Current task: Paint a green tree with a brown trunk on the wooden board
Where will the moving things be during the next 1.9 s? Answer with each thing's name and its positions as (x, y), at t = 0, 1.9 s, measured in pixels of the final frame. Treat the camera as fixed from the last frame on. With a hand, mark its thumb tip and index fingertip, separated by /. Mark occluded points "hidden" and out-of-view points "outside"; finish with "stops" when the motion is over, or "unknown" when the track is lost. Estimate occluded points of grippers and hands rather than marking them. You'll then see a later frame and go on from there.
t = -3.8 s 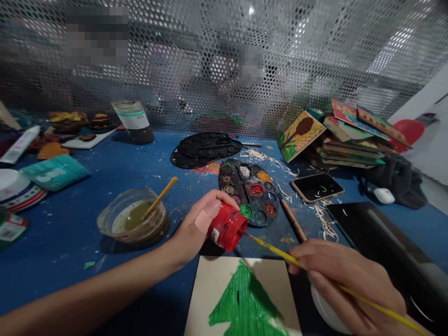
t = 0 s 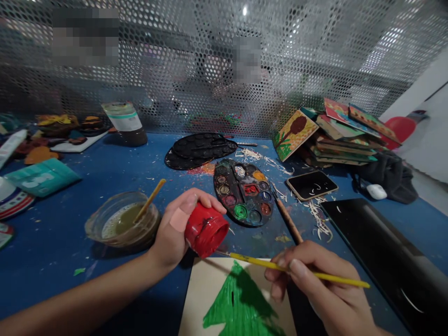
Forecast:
long yellow paintbrush: (294, 269) (295, 206)
right hand: (290, 267)/(277, 278) (290, 207)/(285, 204)

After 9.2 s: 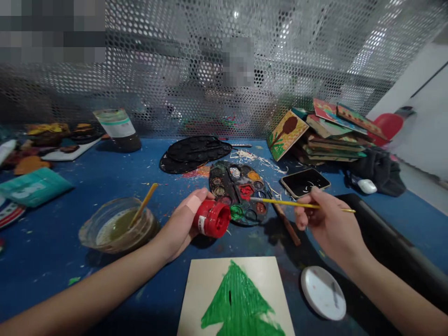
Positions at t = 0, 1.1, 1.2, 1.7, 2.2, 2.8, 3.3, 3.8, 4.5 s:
long yellow paintbrush: (301, 204) (293, 203) (293, 204) (292, 207) (298, 211) (324, 244) (305, 240) (305, 236) (287, 227)
left hand: (206, 190)/(213, 199) (209, 191)/(214, 200) (208, 191)/(214, 200) (210, 191)/(214, 200) (210, 191)/(214, 200) (211, 190)/(218, 203) (207, 192)/(220, 202) (206, 192)/(219, 202) (210, 192)/(220, 207)
right hand: (309, 188)/(300, 202) (288, 198)/(292, 198) (288, 199)/(292, 200) (287, 208)/(291, 204) (291, 212)/(290, 210) (307, 248)/(310, 249) (291, 239)/(286, 243) (295, 237)/(292, 242) (283, 223)/(281, 233)

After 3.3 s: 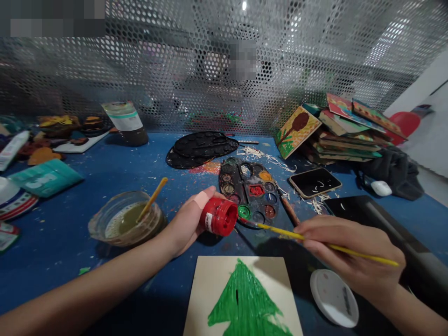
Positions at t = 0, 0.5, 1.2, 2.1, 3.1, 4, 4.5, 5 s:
red paint jar: (220, 216) (220, 215) (221, 216) (217, 224) (220, 211) (219, 212) (217, 218) (223, 223)
long yellow paintbrush: (318, 243) (319, 238) (299, 227) (285, 235) (306, 200) (320, 208) (318, 224) (315, 244)
left hand: (213, 188)/(226, 199) (213, 188)/(226, 198) (217, 188)/(227, 203) (213, 190)/(224, 205) (215, 183)/(222, 197) (213, 183)/(224, 198) (206, 181)/(218, 200) (217, 187)/(229, 206)
right hand: (303, 240)/(299, 245) (306, 238)/(304, 243) (294, 223)/(293, 233) (287, 221)/(282, 239) (301, 195)/(298, 202) (318, 207)/(311, 205) unknown

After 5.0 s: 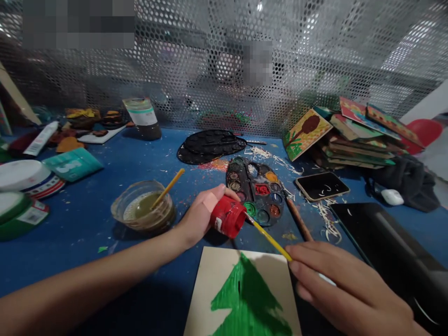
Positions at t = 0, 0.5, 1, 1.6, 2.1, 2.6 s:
red paint jar: (228, 217) (226, 220) (226, 222) (227, 226) (224, 208) (225, 209)
long yellow paintbrush: (318, 241) (313, 264) (323, 258) (294, 241) (325, 200) (305, 211)
left hand: (224, 182)/(235, 201) (223, 182)/(235, 203) (225, 182)/(238, 208) (229, 185)/(240, 211) (222, 178)/(234, 196) (220, 175)/(236, 196)

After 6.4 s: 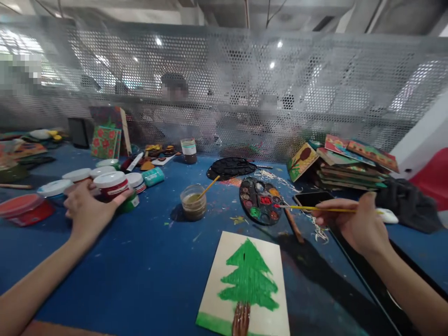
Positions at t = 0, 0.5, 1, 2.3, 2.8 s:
long yellow paintbrush: (329, 209) (326, 212) (333, 213) (315, 231) (316, 230)
left hand: (124, 188)/(97, 179) (214, 244)/(217, 245) (246, 250)/(241, 242) unknown
right hand: (355, 189)/(320, 205) (318, 198)/(318, 209) (306, 215)/(308, 220) (292, 235)/(286, 233) (304, 234)/(295, 229)

